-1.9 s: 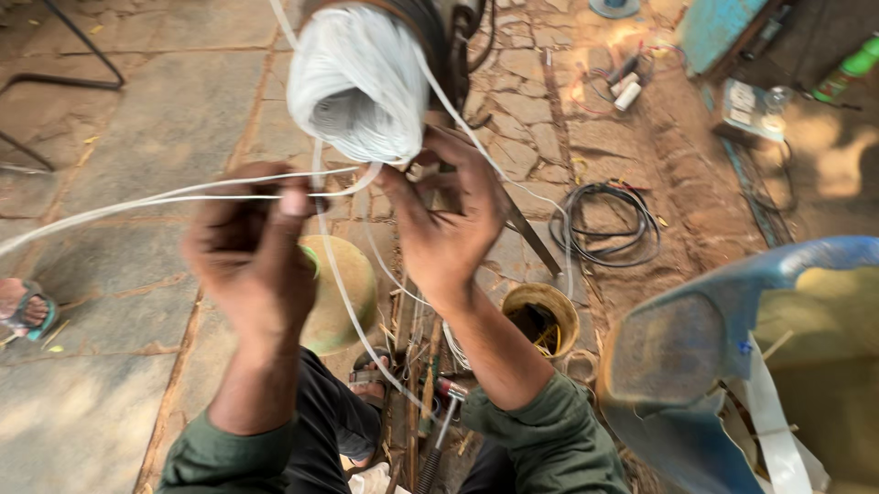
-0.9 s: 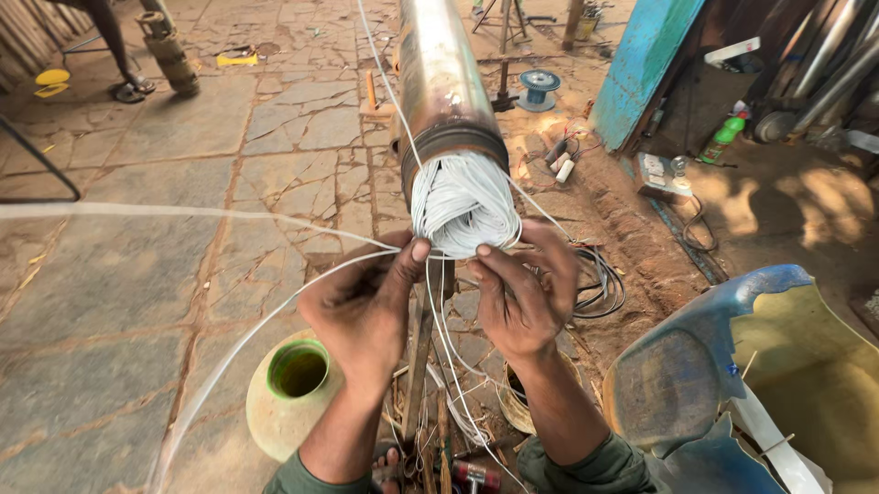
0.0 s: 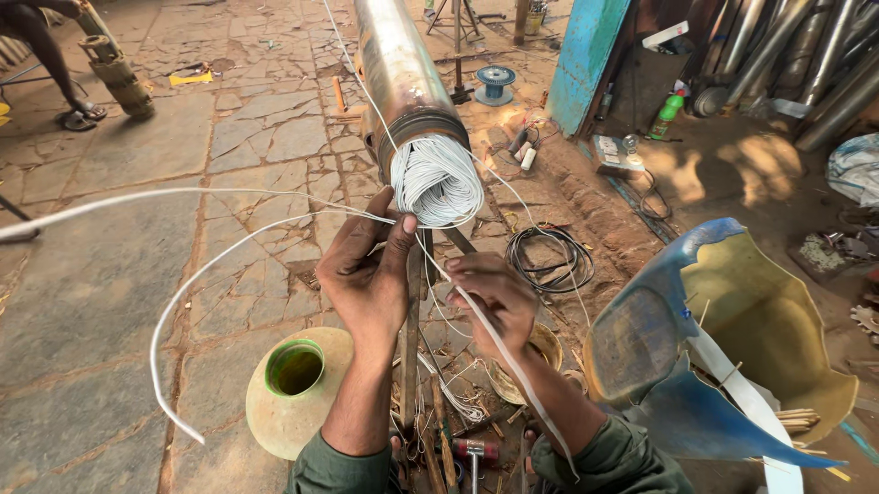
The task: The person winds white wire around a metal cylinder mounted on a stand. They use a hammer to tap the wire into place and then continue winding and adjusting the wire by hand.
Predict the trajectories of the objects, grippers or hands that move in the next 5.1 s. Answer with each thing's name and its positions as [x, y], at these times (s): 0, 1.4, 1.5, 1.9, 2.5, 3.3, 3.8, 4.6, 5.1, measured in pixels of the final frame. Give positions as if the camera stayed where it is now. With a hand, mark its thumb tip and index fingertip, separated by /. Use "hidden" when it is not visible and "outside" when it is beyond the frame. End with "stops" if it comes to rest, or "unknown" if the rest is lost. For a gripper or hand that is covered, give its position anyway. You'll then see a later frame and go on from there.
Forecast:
white winding wire: [419, 236] [429, 232] [432, 231] [431, 231] [423, 233] [431, 214] [432, 219] [440, 231] [441, 225]
left hand: [411, 218]/[391, 193] [403, 224]/[379, 188] [398, 221]/[383, 194] [406, 225]/[381, 189] [401, 234]/[366, 198] [402, 236]/[400, 203] stops
right hand: [461, 297]/[461, 278] [465, 226]/[484, 183] [466, 228]/[477, 184] [462, 228]/[461, 178] [458, 223]/[461, 182] [466, 219]/[458, 187] [450, 280]/[429, 261] [523, 263]/[539, 205] [615, 311]/[610, 260]

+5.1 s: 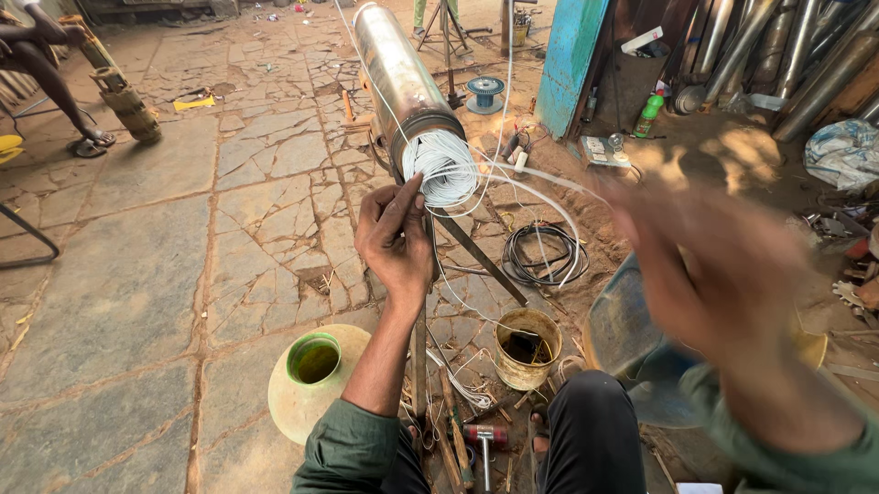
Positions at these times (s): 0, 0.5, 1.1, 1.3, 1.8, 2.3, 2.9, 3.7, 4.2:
white winding wire: [448, 189] [450, 185] [457, 181] [460, 181] [455, 176] [454, 178] [449, 177] [445, 170] [442, 177]
left hand: [417, 199]/[415, 177] [418, 195]/[411, 174] [462, 178]/[474, 123] [444, 188]/[450, 150] [440, 169]/[434, 151] [427, 175]/[436, 153] [432, 177]/[426, 157] [422, 179]/[412, 163] [420, 182]/[409, 171]
right hand: [580, 223]/[575, 188] [493, 170]/[492, 148] [480, 182]/[485, 155] [476, 179]/[484, 152] [479, 178]/[485, 154] [463, 216]/[477, 149] [460, 204]/[476, 150] [477, 181]/[482, 145] [473, 171]/[478, 149]

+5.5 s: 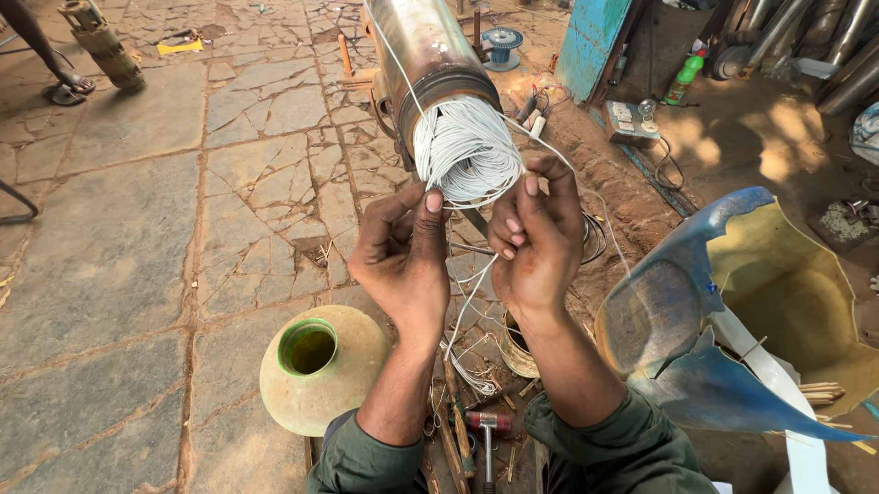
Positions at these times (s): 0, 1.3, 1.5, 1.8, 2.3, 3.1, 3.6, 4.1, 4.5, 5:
white winding wire: [470, 189] [477, 188] [475, 188] [475, 197] [476, 191] [477, 185] [474, 174] stops
left hand: [431, 199]/[425, 192] [439, 200]/[430, 191] [433, 202]/[426, 197] [425, 214]/[437, 214] [436, 234]/[456, 227] [430, 192]/[418, 151] [441, 194]/[425, 175] [435, 188]/[419, 180] [432, 190]/[424, 181] [431, 197]/[423, 198]
right hand: [540, 182]/[536, 169] [517, 189]/[537, 159] [527, 181]/[537, 161] [534, 192]/[538, 177] [544, 181]/[535, 168] [615, 161]/[632, 130] [518, 175]/[556, 106] [433, 227]/[516, 115] [450, 198]/[520, 121] [451, 190]/[532, 114]

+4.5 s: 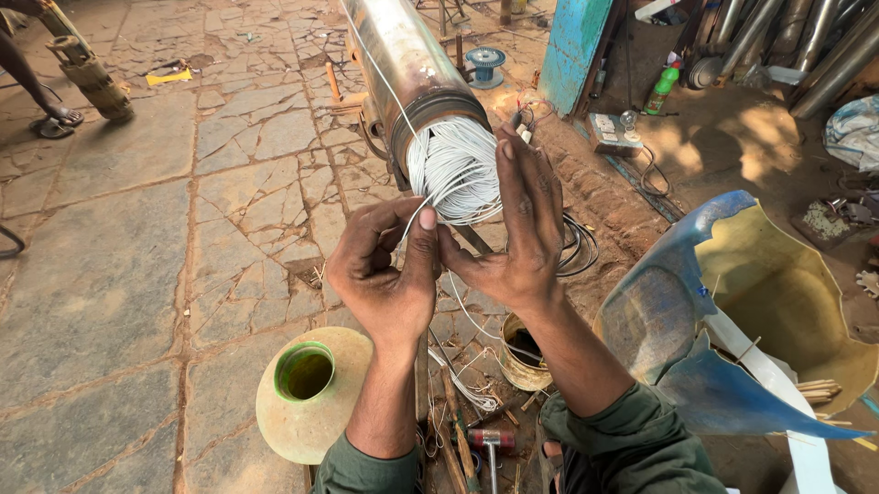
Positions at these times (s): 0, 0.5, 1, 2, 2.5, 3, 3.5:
white winding wire: [456, 195] [460, 191] [465, 188] [470, 194] [470, 206] [476, 206] [468, 207]
left hand: [426, 213]/[417, 205] [425, 219]/[417, 221] [436, 207]/[425, 186] [443, 214]/[429, 206] [432, 218]/[421, 211] [439, 210]/[426, 203] [440, 213]/[421, 202]
right hand: [443, 219]/[508, 143] [444, 211]/[519, 135] [443, 214]/[505, 137] [513, 182]/[518, 149] [522, 211]/[524, 180] [523, 217]/[529, 180] [503, 206]/[516, 165]

